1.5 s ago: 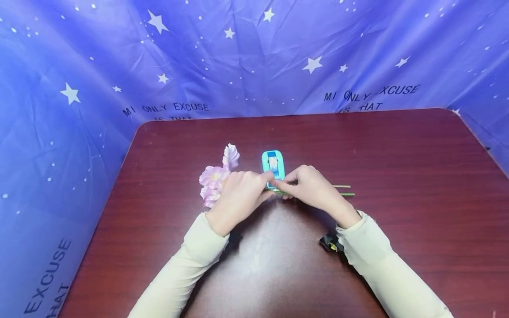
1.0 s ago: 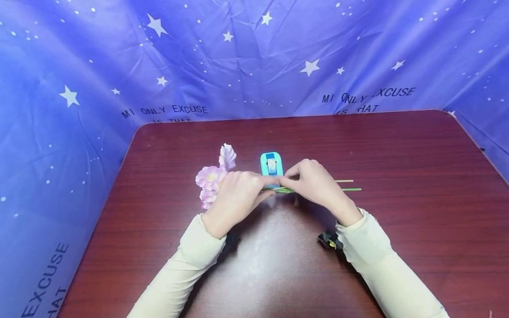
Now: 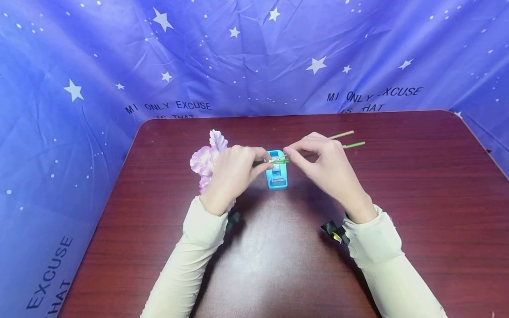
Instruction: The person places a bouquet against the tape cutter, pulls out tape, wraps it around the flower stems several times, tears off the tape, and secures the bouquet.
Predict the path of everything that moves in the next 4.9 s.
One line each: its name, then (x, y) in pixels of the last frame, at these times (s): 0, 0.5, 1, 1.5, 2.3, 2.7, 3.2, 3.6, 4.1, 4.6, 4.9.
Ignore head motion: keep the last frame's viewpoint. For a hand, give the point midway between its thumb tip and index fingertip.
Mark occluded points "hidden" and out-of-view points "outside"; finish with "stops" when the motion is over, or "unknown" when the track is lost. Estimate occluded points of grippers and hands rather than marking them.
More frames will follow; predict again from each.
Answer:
left hand: (277, 164) (271, 156) (276, 157) (278, 153) (276, 150) (277, 150) (279, 151) (279, 152) stops
right hand: (293, 152) (279, 157) stops

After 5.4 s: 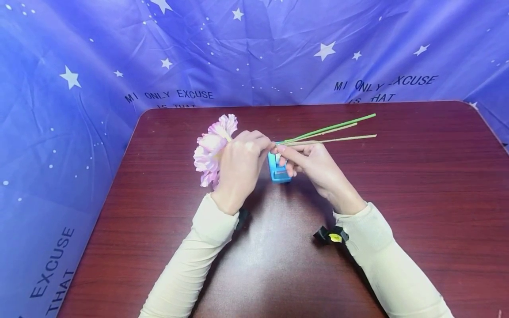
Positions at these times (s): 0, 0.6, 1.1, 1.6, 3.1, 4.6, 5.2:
pink flower bouquet with green stems: (262, 148) (261, 146) (257, 145) (248, 140) (255, 143) (275, 132) (289, 129)
left hand: (279, 145) (277, 143) (272, 142) (263, 137) (271, 145) (283, 159) (298, 172)

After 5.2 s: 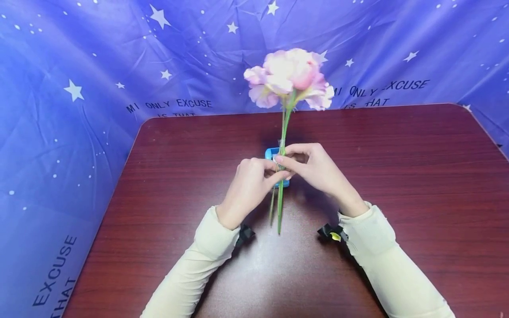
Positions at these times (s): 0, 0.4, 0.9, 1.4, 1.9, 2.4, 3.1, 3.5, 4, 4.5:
pink flower bouquet with green stems: (284, 134) (292, 136) (306, 139) (328, 140) (354, 142) (364, 146) (369, 151) (375, 154) (376, 155) (371, 155)
left hand: (294, 176) (297, 177) (311, 180) (335, 180) (361, 182) (375, 185) (385, 187) (392, 190) stops
right hand: (282, 161) (288, 161) (304, 163) (325, 162) (351, 165) (363, 169) (373, 173) stops

